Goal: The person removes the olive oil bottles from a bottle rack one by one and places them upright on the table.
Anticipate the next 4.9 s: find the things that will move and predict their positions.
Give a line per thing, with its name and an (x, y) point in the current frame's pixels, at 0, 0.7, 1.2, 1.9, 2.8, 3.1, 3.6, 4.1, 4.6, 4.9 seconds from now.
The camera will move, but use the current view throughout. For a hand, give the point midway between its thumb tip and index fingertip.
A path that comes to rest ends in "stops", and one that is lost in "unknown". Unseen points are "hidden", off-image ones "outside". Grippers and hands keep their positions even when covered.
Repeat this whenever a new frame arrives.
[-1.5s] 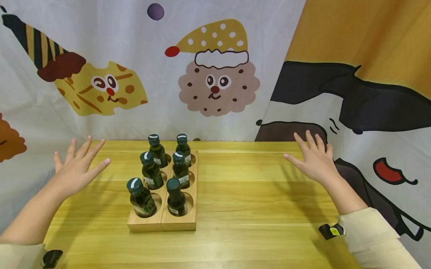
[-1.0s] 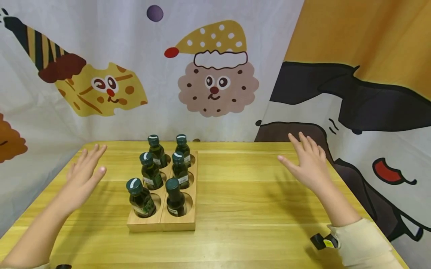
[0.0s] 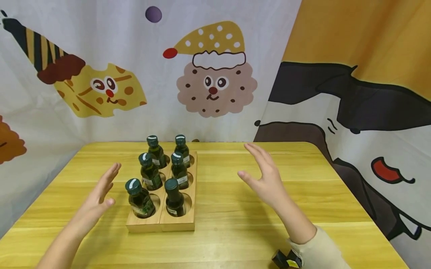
dark olive oil bottle with plain green cap: (174, 198) (174, 198) (174, 198) (174, 199) (174, 200) (175, 196) (179, 188) (196, 170) (208, 153) (211, 146)
left hand: (116, 178) (132, 195) (132, 205) stops
right hand: (242, 158) (202, 170) (182, 178) (171, 185) (170, 187) (171, 182) (177, 171) (195, 152) (209, 134) (212, 126)

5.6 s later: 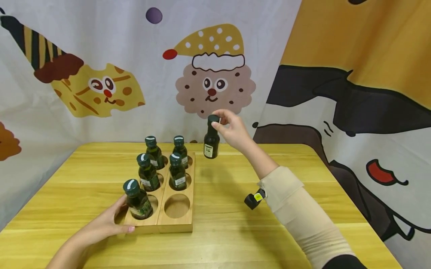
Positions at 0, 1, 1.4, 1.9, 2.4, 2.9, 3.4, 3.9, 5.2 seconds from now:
dark olive oil bottle with plain green cap: (212, 138) (209, 151) (210, 154) (209, 156) stops
right hand: (213, 119) (210, 135) (211, 139) (210, 141) (210, 135) (193, 143) (178, 156) (173, 158) (175, 150)

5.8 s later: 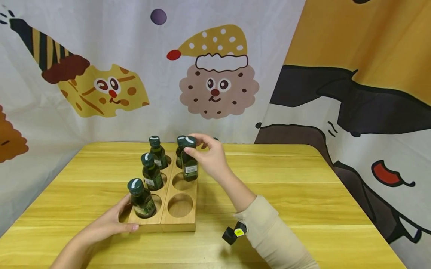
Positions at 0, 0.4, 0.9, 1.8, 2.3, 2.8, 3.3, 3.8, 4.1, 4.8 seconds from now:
green olive oil bottle with white label and striped cap: (190, 160) (203, 158) (219, 155) (232, 146) (233, 146) (232, 152) (232, 155) stops
right hand: (186, 144) (201, 140) (219, 139) (234, 130) (233, 131) (233, 138) (233, 142) (233, 142) (233, 142) (225, 131)

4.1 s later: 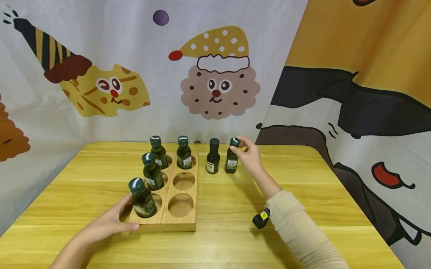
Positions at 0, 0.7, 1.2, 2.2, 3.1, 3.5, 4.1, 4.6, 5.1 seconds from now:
green olive oil bottle with yellowish label and striped cap: (143, 198) (143, 198) (143, 198) (143, 198) (141, 200) (141, 200) (144, 193) (157, 184) (181, 176)
right hand: (234, 143) (226, 131) (192, 146) (144, 182) (136, 187) (135, 187) (139, 177) (153, 167) (180, 160)

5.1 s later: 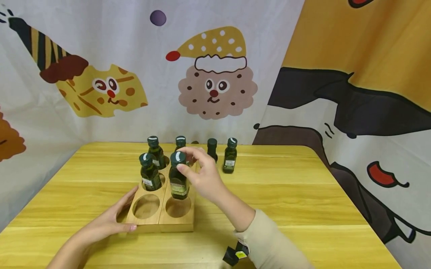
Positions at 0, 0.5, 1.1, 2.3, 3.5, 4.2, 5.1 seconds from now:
green olive oil bottle with yellowish label and striped cap: (178, 176) (206, 170) (236, 164) (256, 143) (249, 156) (249, 157) (248, 160)
right hand: (177, 160) (208, 154) (241, 148) (262, 127) (255, 143) (254, 143) (233, 127)

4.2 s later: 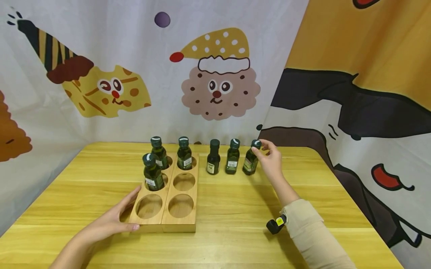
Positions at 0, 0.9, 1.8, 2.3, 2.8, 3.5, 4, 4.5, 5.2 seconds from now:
green olive oil bottle with white label and striped cap: (153, 173) (153, 173) (153, 173) (153, 173) (152, 174) (152, 174) (153, 170) (157, 164) (170, 158)
right hand: (257, 144) (236, 128) (169, 144) (156, 153) (147, 158) (147, 158) (147, 154) (150, 147) (164, 140)

